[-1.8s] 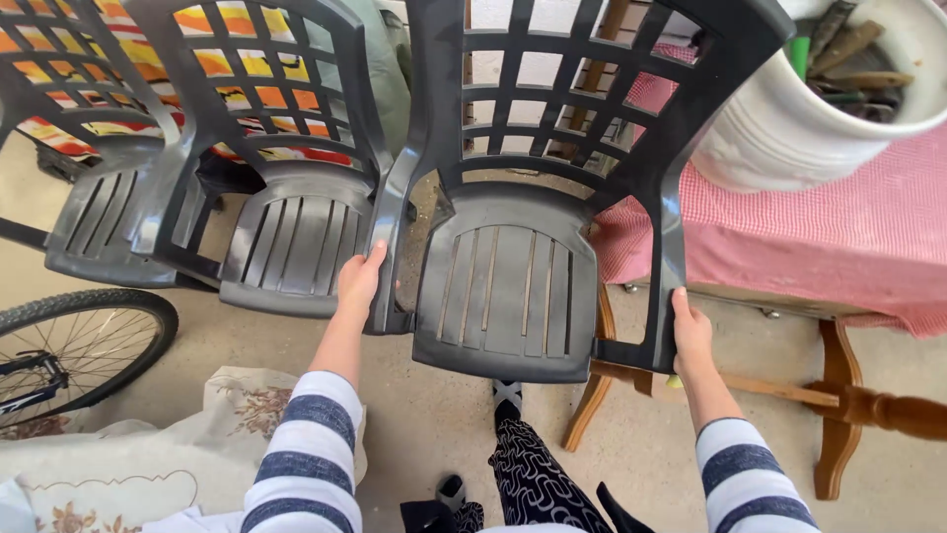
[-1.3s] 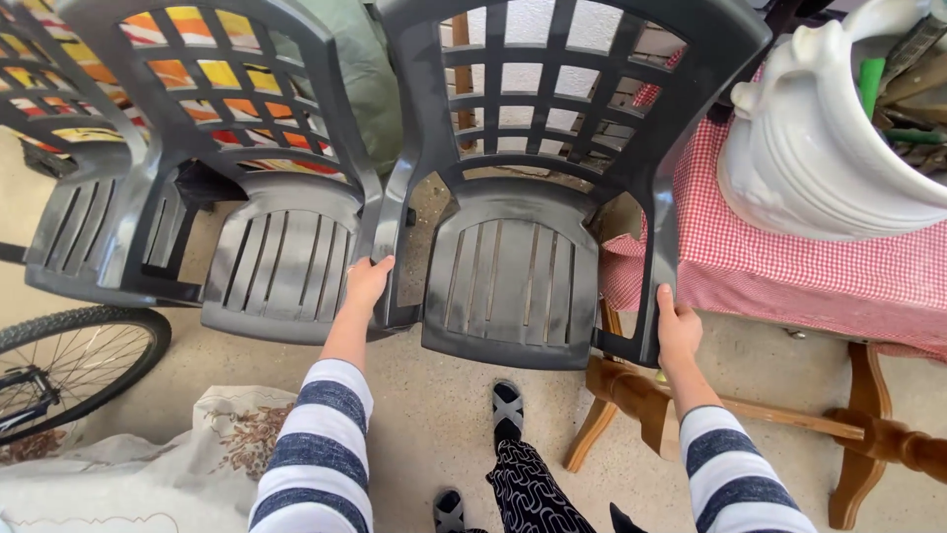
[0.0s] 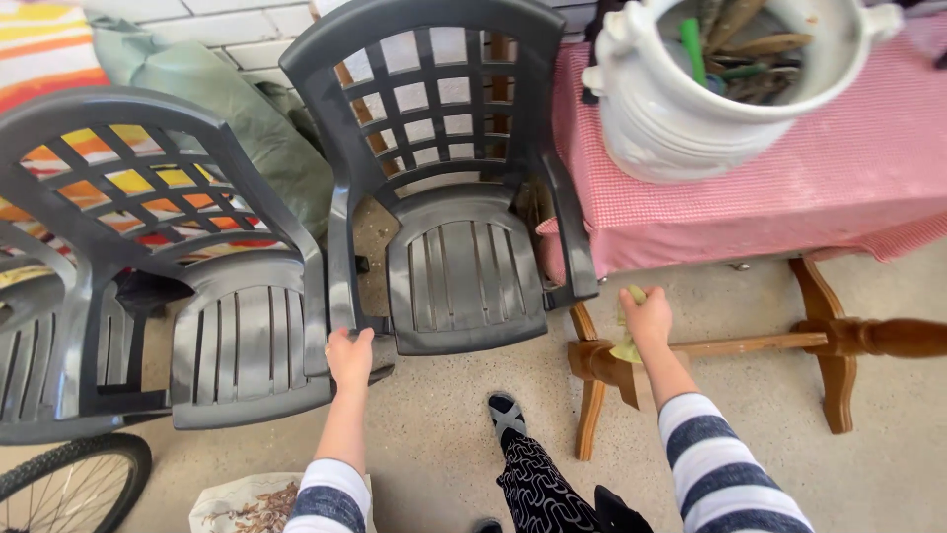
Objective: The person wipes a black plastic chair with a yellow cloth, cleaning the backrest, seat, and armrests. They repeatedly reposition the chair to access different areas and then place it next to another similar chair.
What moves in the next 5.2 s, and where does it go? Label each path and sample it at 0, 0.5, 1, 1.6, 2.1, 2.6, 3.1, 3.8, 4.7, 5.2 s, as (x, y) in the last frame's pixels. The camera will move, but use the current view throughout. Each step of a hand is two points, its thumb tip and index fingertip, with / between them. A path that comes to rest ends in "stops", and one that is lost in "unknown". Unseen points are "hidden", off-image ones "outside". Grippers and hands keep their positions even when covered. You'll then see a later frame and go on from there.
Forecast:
black plastic armchair: (451, 200) (438, 215) stops
yellow cloth: (629, 333) outside outside outside outside outside outside outside outside outside
left hand: (373, 331)/(346, 333) (432, 422)/(417, 410) (525, 467)/(507, 447) outside outside outside outside outside outside outside
right hand: (622, 292)/(643, 295) outside/(726, 532) outside outside outside outside outside outside outside outside

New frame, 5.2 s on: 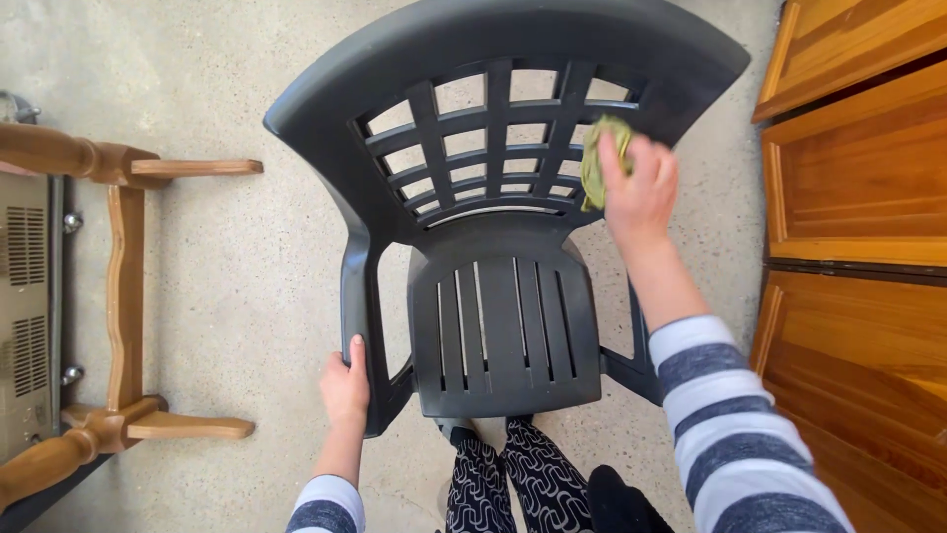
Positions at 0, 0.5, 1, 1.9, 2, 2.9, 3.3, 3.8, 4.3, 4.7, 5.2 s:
yellow cloth: (602, 155) (580, 106) (370, 185) (404, 204) (410, 210) (440, 226) (477, 258) (460, 267) (549, 238) (585, 327) (515, 307)
right hand: (620, 147)/(606, 134) (582, 137)/(606, 88) (344, 195)/(324, 194) (394, 223)/(401, 194) (405, 223)/(389, 200) (435, 239)/(437, 218) (498, 257)/(523, 228) (429, 267)/(429, 257) (550, 247)/(532, 234) (579, 345)/(579, 323) (508, 310)/(507, 295)

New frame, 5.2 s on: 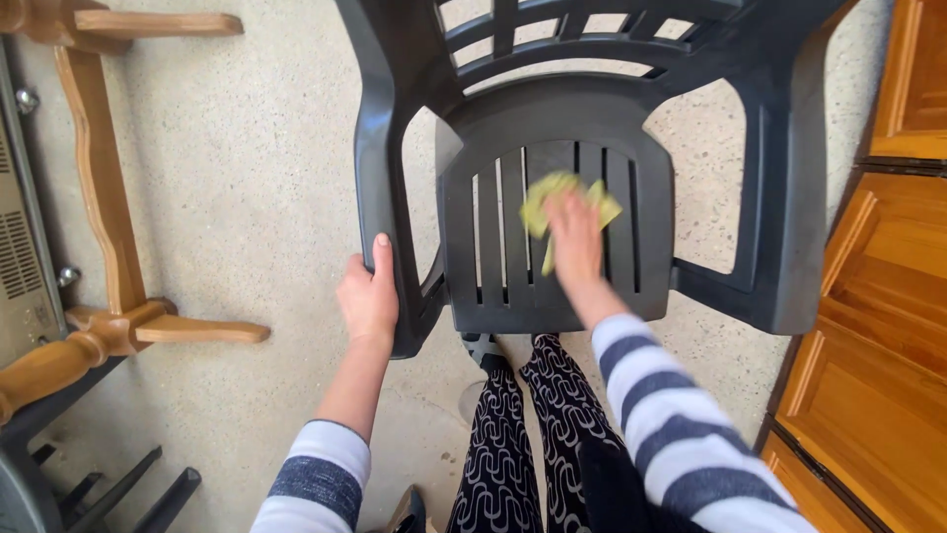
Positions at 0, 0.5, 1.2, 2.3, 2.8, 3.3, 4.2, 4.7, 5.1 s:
black plastic armchair: (550, 118) (548, 126) (551, 131) (544, 150) (559, 136) (562, 134) (570, 130) (556, 122) (556, 118)
yellow cloth: (562, 210) (491, 317) (489, 256) (484, 297) (427, 331) (617, 277) (706, 305) (780, 261) (791, 173)
right hand: (554, 214)/(552, 196) (482, 341)/(454, 336) (463, 279)/(447, 263) (452, 304)/(443, 285) (436, 353)/(417, 309) (621, 262)/(629, 281) (728, 328)/(740, 312) (770, 274)/(811, 250) (770, 176)/(824, 158)

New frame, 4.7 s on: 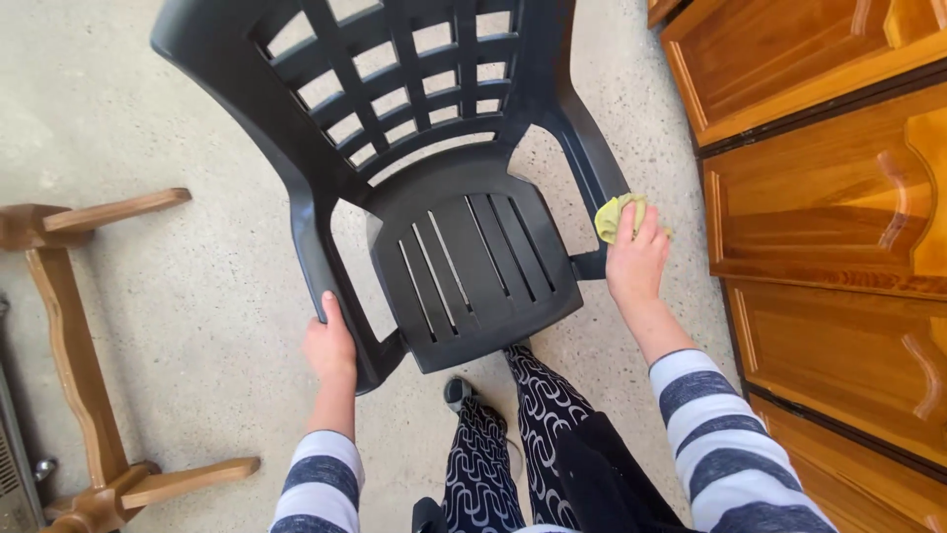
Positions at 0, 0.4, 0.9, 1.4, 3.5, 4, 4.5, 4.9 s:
black plastic armchair: (441, 178) (438, 174) (438, 171) (445, 174) hidden outside outside outside
yellow cloth: (620, 218) (608, 163) (630, 176) (688, 154) hidden outside outside outside
left hand: (328, 294)/(336, 328) (332, 299)/(339, 334) (332, 295)/(346, 327) (308, 315)/(327, 339) unknown
right hand: (621, 230)/(631, 203) (594, 168)/(625, 148) (610, 154)/(607, 174) (675, 129)/(639, 169) unknown

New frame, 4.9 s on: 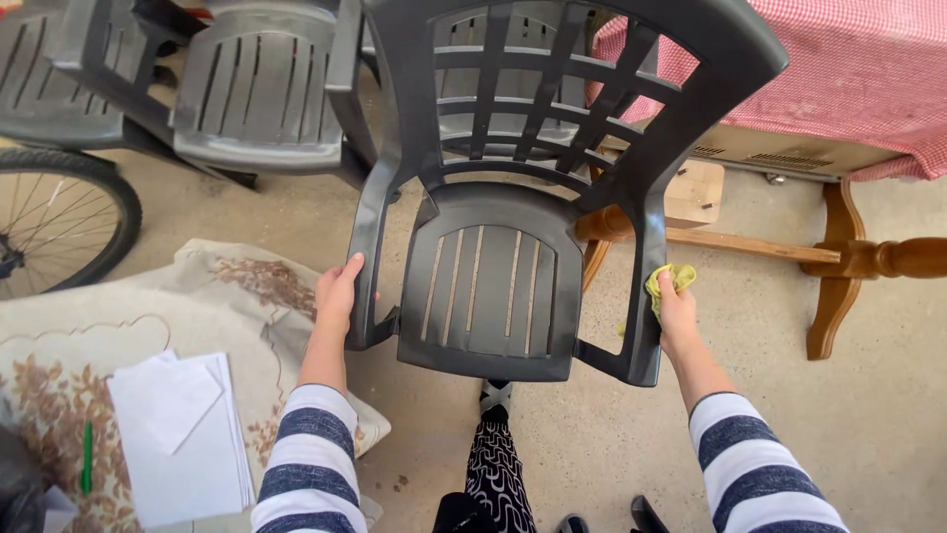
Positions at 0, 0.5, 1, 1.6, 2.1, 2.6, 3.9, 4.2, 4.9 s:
black plastic armchair: (503, 204) (517, 172) (537, 183) outside stops
black plastic armchair: (648, 517) (648, 517) (648, 517) (648, 517) (648, 517) (648, 517) outside outside outside
yellow cloth: (667, 287) (643, 254) (621, 289) outside outside outside outside outside outside
left hand: (364, 256)/(362, 278) (383, 223)/(372, 246) (380, 243)/(353, 238) (676, 488)/(662, 467) outside outside outside outside outside
right hand: (660, 272)/(658, 274) (636, 245)/(637, 250) (614, 290)/(619, 299) outside outside outside outside outside outside

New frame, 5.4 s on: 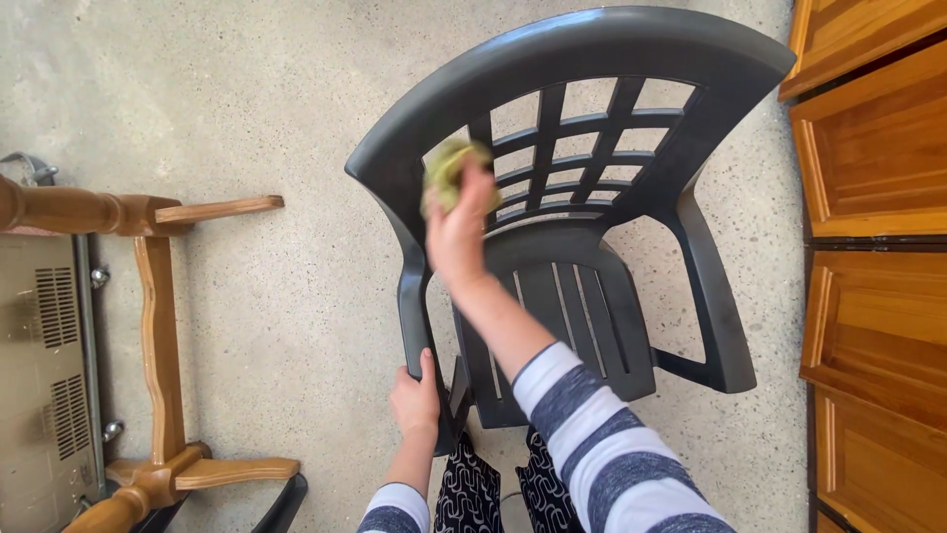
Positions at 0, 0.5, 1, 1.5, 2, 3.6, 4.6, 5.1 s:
yellow cloth: (459, 175) (617, 174) (457, 242) (639, 227) (447, 292) (516, 372) (626, 321) (583, 407)
right hand: (441, 191)/(462, 156) (598, 162)/(615, 161) (455, 257)/(464, 224) (635, 225)/(659, 227) (456, 265)/(449, 274) (505, 388)/(490, 372) (600, 330)/(610, 317) (605, 432)/(585, 407)

